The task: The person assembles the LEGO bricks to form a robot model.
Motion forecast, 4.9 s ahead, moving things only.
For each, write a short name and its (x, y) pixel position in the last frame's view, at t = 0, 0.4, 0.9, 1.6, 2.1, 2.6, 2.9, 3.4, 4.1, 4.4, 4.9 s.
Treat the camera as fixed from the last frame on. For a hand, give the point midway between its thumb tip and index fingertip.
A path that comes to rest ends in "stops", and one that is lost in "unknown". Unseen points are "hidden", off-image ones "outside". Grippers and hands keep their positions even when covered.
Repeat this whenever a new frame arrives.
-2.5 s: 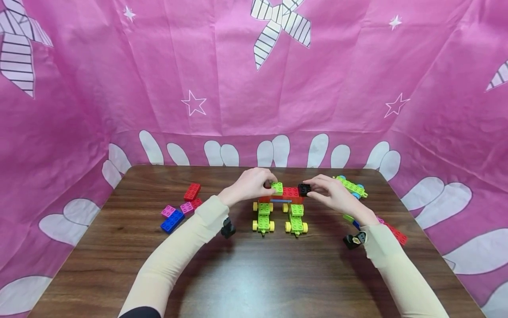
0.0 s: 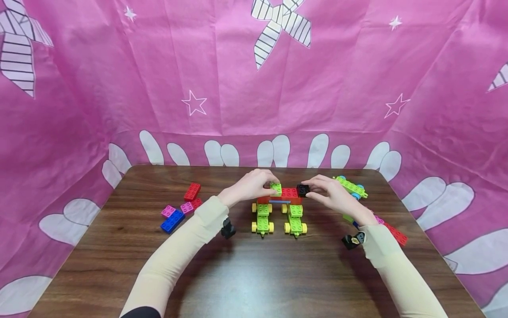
right hand: (310, 191) (311, 191) (311, 191) (310, 190) (310, 190) (310, 190) (310, 190) (313, 190) (350, 206) (353, 212) (348, 215)

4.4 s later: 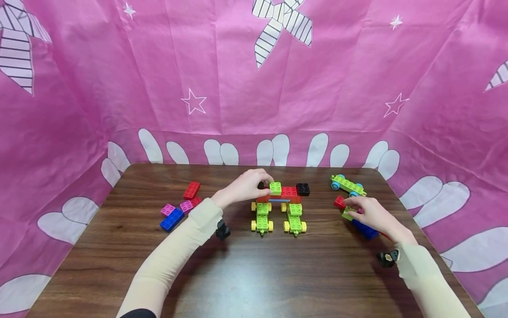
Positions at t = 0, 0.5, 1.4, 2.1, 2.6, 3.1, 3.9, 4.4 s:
lime green square brick: (348, 214) (343, 215) (340, 217) (338, 221) (334, 206) (327, 186) (303, 181) (292, 184)
right hand: (352, 211) (348, 214) (348, 218) (344, 223) (341, 209) (335, 189) (309, 182) (296, 185)

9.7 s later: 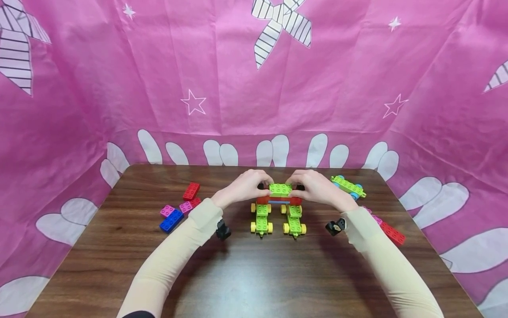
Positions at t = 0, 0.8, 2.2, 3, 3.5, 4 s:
left hand: (277, 191) (278, 191) (276, 192) (274, 191) (273, 191) (267, 184)

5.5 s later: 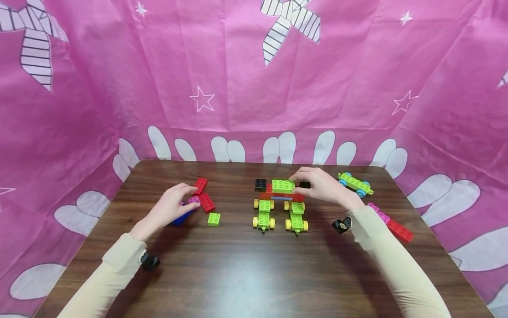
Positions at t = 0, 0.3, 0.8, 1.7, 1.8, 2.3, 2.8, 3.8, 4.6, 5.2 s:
blue rectangular brick: (181, 217) (181, 217) (183, 212) (187, 220) (187, 220) (188, 216) (195, 200) (234, 174) (265, 171) (281, 177)
left hand: (201, 199) (191, 211) (189, 219) (189, 224) (189, 224) (188, 220) (194, 205) (233, 177) (265, 173) (282, 179)

